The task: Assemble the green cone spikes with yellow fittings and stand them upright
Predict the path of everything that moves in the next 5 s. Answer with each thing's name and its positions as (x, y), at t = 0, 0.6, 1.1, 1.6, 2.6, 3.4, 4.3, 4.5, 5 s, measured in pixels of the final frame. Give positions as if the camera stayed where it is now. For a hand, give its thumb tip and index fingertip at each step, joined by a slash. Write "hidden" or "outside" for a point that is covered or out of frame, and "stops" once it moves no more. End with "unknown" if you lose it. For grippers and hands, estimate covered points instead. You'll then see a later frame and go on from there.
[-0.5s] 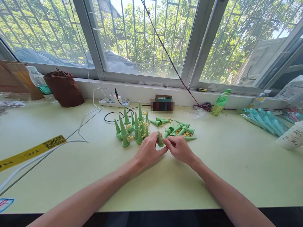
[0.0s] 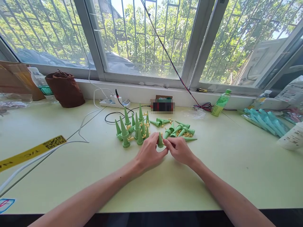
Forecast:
green cone spike with yellow fitting: (160, 141) (160, 140) (160, 139) (161, 139) (164, 139) (163, 137) stops
left hand: (165, 147)/(161, 144) (164, 146)/(162, 143) (165, 145)/(163, 142) (166, 145)/(165, 139) (166, 142)/(166, 134) (162, 133)/(163, 131) (167, 140)/(165, 129) stops
right hand: (164, 140)/(174, 148) (164, 142)/(174, 148) (164, 140)/(174, 148) (165, 140)/(173, 148) (167, 135)/(167, 148) (170, 133)/(170, 140) (170, 131)/(173, 143) (170, 131)/(175, 144) (171, 130)/(172, 141)

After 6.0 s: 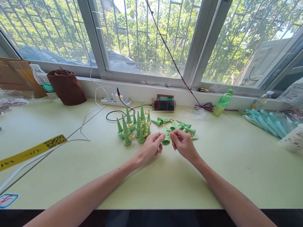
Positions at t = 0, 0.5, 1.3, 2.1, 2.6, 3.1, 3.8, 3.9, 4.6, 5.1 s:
left hand: (167, 134)/(165, 143) (169, 139)/(167, 140) (167, 140)/(168, 137) (166, 133)/(165, 143) (168, 134)/(165, 145) (168, 136)/(166, 139) (170, 140)/(167, 133) (170, 140)/(168, 132) (162, 130)/(168, 148) (167, 135)/(168, 145)
right hand: (171, 134)/(172, 139) (170, 133)/(172, 139) (170, 132)/(173, 143) (172, 131)/(174, 139) (171, 132)/(173, 140) (172, 131)/(173, 141) (172, 131)/(177, 143) (172, 131)/(177, 144) (173, 131)/(176, 140) (171, 133)/(174, 142)

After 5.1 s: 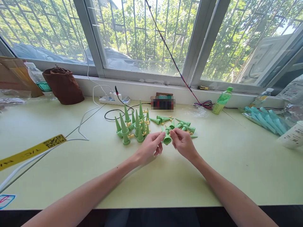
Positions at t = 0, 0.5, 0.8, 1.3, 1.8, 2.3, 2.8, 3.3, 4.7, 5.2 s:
green cone spike with yellow fitting: (167, 139) (167, 136) (171, 131) (170, 138) (169, 139) (168, 137) (170, 131) (169, 140) (170, 139) (168, 137)
left hand: (166, 133)/(167, 144) (168, 140)/(171, 138) (166, 133)/(164, 142) (168, 135)/(168, 145) (171, 139)/(168, 141) (167, 140)/(172, 136) (165, 132)/(164, 141) (169, 137)/(167, 144) (171, 139)/(169, 145) (169, 141)/(169, 135)
right hand: (170, 132)/(174, 141) (170, 131)/(175, 142) (174, 127)/(177, 137) (172, 130)/(175, 140) (171, 130)/(175, 140) (171, 130)/(177, 141) (175, 128)/(178, 139) (171, 132)/(178, 142) stops

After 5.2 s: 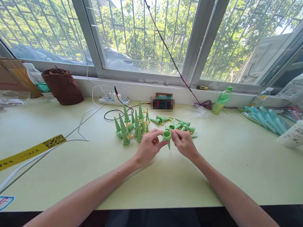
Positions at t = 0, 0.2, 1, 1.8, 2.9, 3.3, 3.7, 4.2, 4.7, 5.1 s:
left hand: (169, 141)/(169, 135) (169, 140)/(167, 135) (165, 132)/(171, 147) (168, 138)/(167, 134) (171, 142)/(167, 144) (170, 143)/(168, 138) (165, 140)/(170, 136) (165, 131)/(169, 145) (172, 142)/(170, 145) (167, 140)/(168, 134)

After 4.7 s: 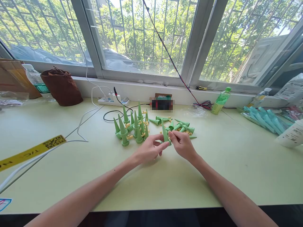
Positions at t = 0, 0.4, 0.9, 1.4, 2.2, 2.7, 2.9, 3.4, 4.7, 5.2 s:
green cone spike with yellow fitting: (166, 136) (166, 135) (166, 139) (167, 142) (166, 137) (170, 131) (167, 134) (166, 139) (169, 132) (165, 138)
left hand: (171, 143)/(169, 146) (166, 141)/(168, 135) (167, 135)/(169, 150) (169, 139)/(165, 145) (168, 142)/(167, 140) (166, 135)/(165, 136) (163, 130)/(168, 149) (165, 133)/(169, 145) (164, 131)/(163, 150) (165, 132)/(172, 153)
right hand: (169, 132)/(177, 143) (170, 130)/(174, 141) (168, 133)/(174, 143) (169, 132)/(174, 143) (170, 132)/(174, 143) (174, 128)/(175, 138) (171, 131)/(173, 141) (170, 133)/(175, 142) (173, 129)/(176, 139) (169, 133)/(175, 143)

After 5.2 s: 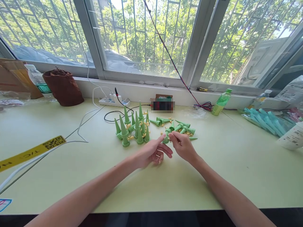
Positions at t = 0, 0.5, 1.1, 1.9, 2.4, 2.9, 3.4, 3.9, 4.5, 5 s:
green cone spike with yellow fitting: (166, 139) (168, 144) (168, 140) (169, 134) (167, 143) (165, 141) (169, 134) (168, 143) (168, 140) (171, 133)
left hand: (166, 133)/(172, 154) (170, 140)/(167, 148) (169, 145)/(171, 141) (163, 131)/(167, 149) (168, 137)/(169, 149) (169, 145)/(170, 143) (166, 134)/(165, 151) (167, 136)/(170, 150) (168, 143)/(171, 140) (164, 132)/(167, 146)
right hand: (170, 134)/(176, 144) (170, 134)/(175, 144) (170, 134)/(175, 144) (174, 131)/(176, 141) (169, 135)/(175, 145) (169, 135)/(174, 145) (174, 130)/(176, 141) (170, 134)/(174, 145) (170, 133)/(175, 144) (176, 129)/(178, 140)

